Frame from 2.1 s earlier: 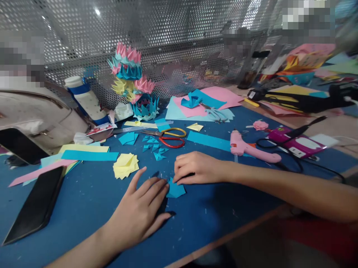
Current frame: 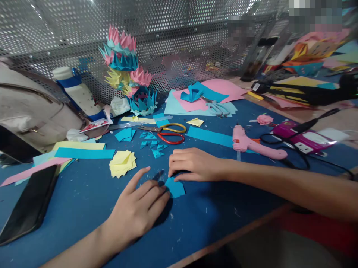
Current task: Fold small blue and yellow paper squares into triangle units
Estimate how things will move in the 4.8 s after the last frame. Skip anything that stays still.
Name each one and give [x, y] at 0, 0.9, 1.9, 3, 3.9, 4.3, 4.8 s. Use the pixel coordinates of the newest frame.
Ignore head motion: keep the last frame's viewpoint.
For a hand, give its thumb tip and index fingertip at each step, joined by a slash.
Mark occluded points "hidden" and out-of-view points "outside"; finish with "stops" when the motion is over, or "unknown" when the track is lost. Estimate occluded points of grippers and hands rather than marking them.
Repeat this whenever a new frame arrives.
small blue folded paper: [175, 188] [170, 201] [170, 189] [174, 191] stops
left hand: [163, 198]/[171, 194] [159, 183]/[167, 195] [186, 244]/[184, 203] [177, 231]/[177, 196] [168, 215]/[170, 187] [169, 224]/[169, 191] [165, 232]/[169, 192]
right hand: [174, 181]/[170, 178] [170, 185]/[169, 185] [169, 181]/[169, 180] [173, 180]/[174, 178] [173, 181]/[177, 183] stops

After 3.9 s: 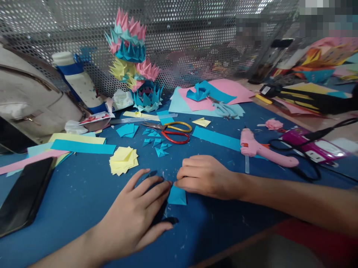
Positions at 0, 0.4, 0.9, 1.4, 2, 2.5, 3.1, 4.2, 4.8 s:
left hand: [174, 222]/[175, 190] [174, 231]/[173, 194] [171, 241]/[174, 195] [170, 237]/[175, 195] [170, 237]/[175, 196] [174, 234]/[176, 195] [170, 183]/[171, 183] [170, 192]/[164, 190] [164, 183]/[163, 185]
right hand: [179, 184]/[182, 185] [181, 181]/[180, 185] [181, 181]/[181, 186] [180, 185]/[184, 184] [181, 184]/[187, 187] [177, 186]/[182, 182] [178, 183]/[178, 184] [183, 193]/[182, 188] [182, 196]/[173, 189]

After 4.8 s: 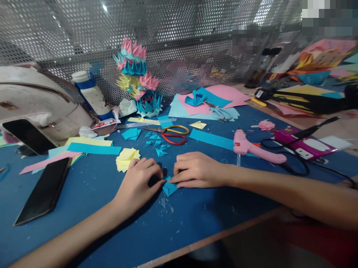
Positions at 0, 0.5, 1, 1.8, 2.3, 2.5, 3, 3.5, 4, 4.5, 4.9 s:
small blue folded paper: [169, 187] [167, 186] [166, 186] [166, 184] [167, 196] [166, 193] [168, 187] stops
left hand: [163, 178]/[161, 180] [166, 174]/[169, 177] [167, 173]/[168, 175] [166, 171]/[167, 172] [169, 179]/[168, 174] [167, 174]/[168, 170] [171, 229]/[175, 201] [176, 225]/[179, 196] [175, 223]/[178, 195] stops
right hand: [177, 187]/[170, 183] [176, 187]/[173, 184] [177, 186]/[174, 183] [175, 177]/[175, 178] [172, 187]/[172, 183] [170, 184]/[172, 183] [175, 185]/[176, 187] [172, 186]/[176, 185] stops

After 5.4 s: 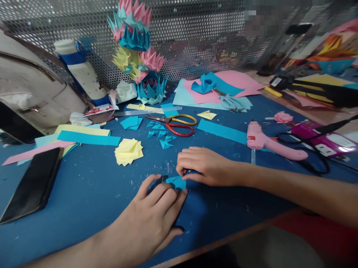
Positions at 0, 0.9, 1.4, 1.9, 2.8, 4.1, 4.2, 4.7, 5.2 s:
small blue folded paper: [177, 183] [177, 186] [176, 183] [176, 188] [178, 193] [177, 191] [177, 191] [178, 192] [180, 192]
left hand: [187, 227]/[188, 192] [184, 223]/[188, 197] [189, 233]/[189, 193] [172, 180]/[169, 177] [171, 184]/[171, 186] [172, 183]/[172, 187] [172, 182]/[173, 184] [167, 183]/[171, 186] [172, 187]/[179, 190]
right hand: [181, 180]/[182, 177] [180, 185]/[178, 181] [189, 188]/[181, 183] [181, 178]/[180, 180] [177, 185]/[179, 182] [181, 191]/[183, 186] [181, 189]/[185, 184] [180, 187]/[185, 183] [184, 186]/[187, 185]

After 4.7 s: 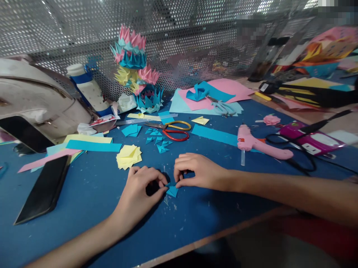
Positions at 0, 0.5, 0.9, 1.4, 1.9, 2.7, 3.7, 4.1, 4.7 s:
left hand: [162, 184]/[166, 186] [166, 186]/[173, 189] [167, 191]/[174, 191] [169, 207]/[177, 196] [165, 185]/[166, 177] [168, 194]/[171, 197] [171, 184]/[168, 185] [170, 182]/[170, 187] [170, 189]/[172, 189]
right hand: [174, 187]/[179, 183] [177, 185]/[181, 185] [179, 181]/[182, 185] [182, 190]/[182, 188] [176, 183]/[177, 183] [174, 185]/[173, 182] [175, 183]/[175, 183] [175, 184]/[177, 185] [176, 186]/[178, 184]

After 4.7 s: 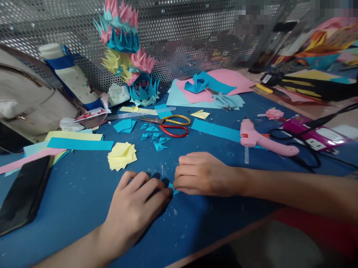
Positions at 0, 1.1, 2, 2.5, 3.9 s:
left hand: [169, 194]/[171, 193] [164, 193]/[162, 202] [165, 195]/[168, 195] [165, 199]/[173, 192] [167, 190]/[168, 188]
right hand: [176, 190]/[178, 185] [172, 188]/[179, 190] [182, 194]/[177, 191] [183, 193]/[178, 190] [182, 175]/[179, 174]

